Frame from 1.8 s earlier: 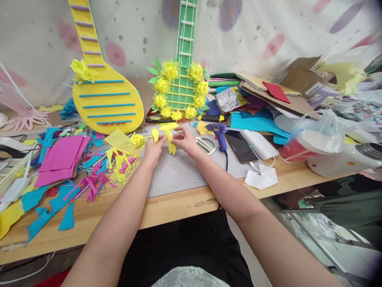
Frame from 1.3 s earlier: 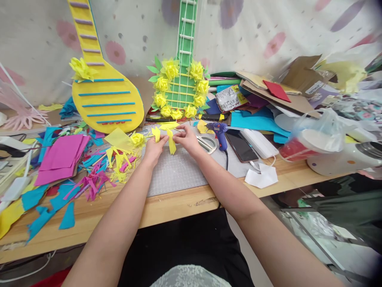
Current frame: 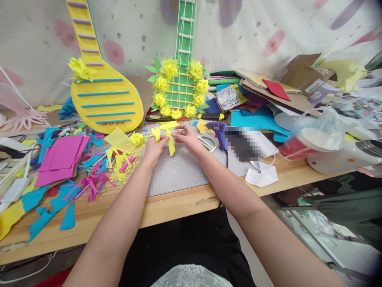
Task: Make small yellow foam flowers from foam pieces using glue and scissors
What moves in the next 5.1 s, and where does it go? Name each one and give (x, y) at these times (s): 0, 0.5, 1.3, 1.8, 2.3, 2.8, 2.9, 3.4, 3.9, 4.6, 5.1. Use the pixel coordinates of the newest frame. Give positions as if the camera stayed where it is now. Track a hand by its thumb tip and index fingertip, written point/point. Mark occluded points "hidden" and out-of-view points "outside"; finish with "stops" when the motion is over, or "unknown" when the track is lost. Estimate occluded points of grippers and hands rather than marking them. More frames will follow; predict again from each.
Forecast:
folded yellow foam petals: (168, 140) (170, 142) (170, 140) (169, 143) (170, 141) (171, 136) (171, 136) (164, 134) (150, 130) (150, 129) (155, 132)
left hand: (170, 137)/(167, 140) (170, 131)/(171, 140) (174, 136)/(176, 140) (167, 130)/(178, 139) (176, 139)/(175, 142) (176, 140)/(173, 144) (177, 141)/(176, 144) (168, 136)/(172, 139) (154, 130)/(159, 131) (154, 130)/(158, 131) (168, 132)/(160, 138)
right hand: (171, 134)/(176, 129) (172, 134)/(177, 129) (174, 133)/(179, 129) (171, 137)/(176, 131) (171, 138)/(176, 132) (171, 137)/(175, 131) (171, 136)/(175, 131) (174, 133)/(178, 130) (182, 126)/(179, 120) (175, 125)/(173, 118) (174, 143)/(174, 135)

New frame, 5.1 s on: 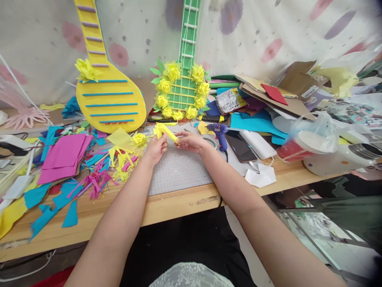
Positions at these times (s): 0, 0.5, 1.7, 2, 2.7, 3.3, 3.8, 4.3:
folded yellow foam petals: (158, 132) (160, 134) (158, 132) (156, 132) (157, 133) (160, 133) (164, 134) (167, 135)
yellow foam strip: (168, 132) (172, 137) (171, 136) (169, 139) (169, 138) (171, 139) (173, 140) (176, 140)
right hand: (177, 144)/(176, 136) (173, 141)/(175, 137) (174, 142)/(176, 138) (172, 145)/(174, 140) (170, 146)/(173, 139) (172, 143)/(175, 136) (171, 136)/(175, 135) (177, 135)/(180, 135)

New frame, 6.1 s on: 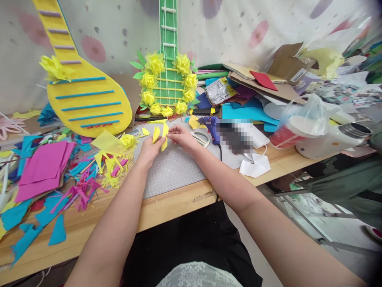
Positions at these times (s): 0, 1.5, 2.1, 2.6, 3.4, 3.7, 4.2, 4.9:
folded yellow foam petals: (156, 135) (161, 133) (164, 134) (166, 136) (166, 137) (166, 138) (166, 137) (168, 139)
left hand: (167, 137)/(163, 140) (168, 145)/(167, 137) (171, 139)/(168, 141) (172, 139)/(173, 146) (170, 141)/(172, 147) (172, 142)/(174, 147) (170, 140)/(172, 147) (172, 139)/(174, 147)

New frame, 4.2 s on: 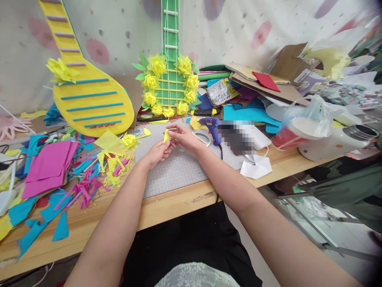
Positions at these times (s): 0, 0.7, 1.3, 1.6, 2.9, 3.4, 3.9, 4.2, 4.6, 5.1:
folded yellow foam petals: (167, 137) (168, 140) (169, 140) (167, 138) (171, 130) (170, 134) (168, 135) (168, 137) (167, 143) (166, 140)
left hand: (171, 140)/(173, 147) (172, 139)/(175, 148) (173, 138)/(174, 148) (171, 138)/(173, 146) (170, 138)/(172, 142) (164, 133)/(169, 139) (171, 145)/(171, 145) (173, 147)/(172, 146) (170, 140)/(173, 143) (171, 143)/(171, 145)
right hand: (167, 133)/(167, 130) (166, 133)/(171, 128) (165, 132)/(169, 129) (164, 136)/(168, 130) (168, 131)/(178, 126) (168, 132)/(177, 126) (164, 138)/(170, 127) (167, 135)/(174, 125) (166, 137)/(171, 127) (166, 139)/(170, 128)

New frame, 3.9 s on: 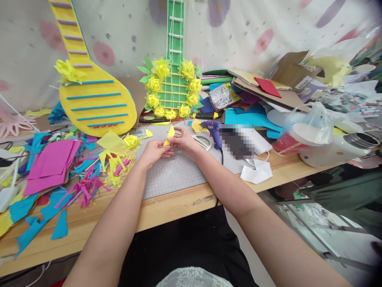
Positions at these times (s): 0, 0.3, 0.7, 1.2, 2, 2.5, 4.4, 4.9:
folded yellow foam petals: (169, 136) (170, 139) (168, 144) (168, 142) (144, 130) (138, 130) (158, 133) (159, 134)
small spool of thin wire: (140, 133) (140, 133) (140, 133) (140, 133) (143, 123) (144, 119) (176, 141) (177, 140)
left hand: (172, 147)/(172, 147) (175, 149)/(173, 148) (172, 142)/(175, 145) (172, 144)/(173, 147) (153, 133)/(152, 135) (148, 134)/(146, 135) (163, 141)/(161, 142) (163, 142)/(162, 142)
right hand: (166, 140)/(172, 129) (169, 137)/(176, 127) (168, 139)/(173, 129) (168, 140)/(172, 130) (154, 121)/(155, 120) (149, 121)/(149, 121) (168, 145)/(176, 144) (171, 143)/(170, 139)

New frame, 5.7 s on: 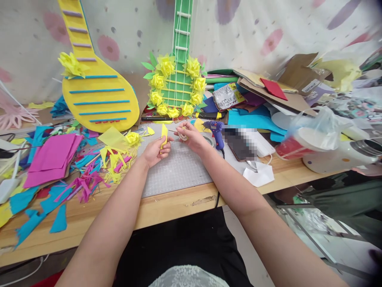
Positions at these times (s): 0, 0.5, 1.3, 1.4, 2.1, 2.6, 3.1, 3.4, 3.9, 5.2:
folded yellow foam petals: (164, 134) (170, 137) (172, 139) (172, 139) (165, 137) stops
small spool of thin wire: (183, 135) (182, 131) (185, 129) (185, 129) (177, 139) (177, 141) (177, 141) (177, 142) stops
left hand: (168, 135)/(172, 140) (174, 139)/(176, 145) (174, 139)/(172, 140) (175, 139)/(172, 140) (168, 135)/(164, 137) stops
right hand: (176, 129)/(181, 129) (173, 137)/(181, 127) (175, 134)/(183, 125) (176, 134)/(183, 125) (174, 135)/(175, 142) (175, 133)/(173, 144) (174, 138)/(173, 144) (173, 139)/(174, 144) (173, 139)/(174, 144) (177, 136)/(172, 142)

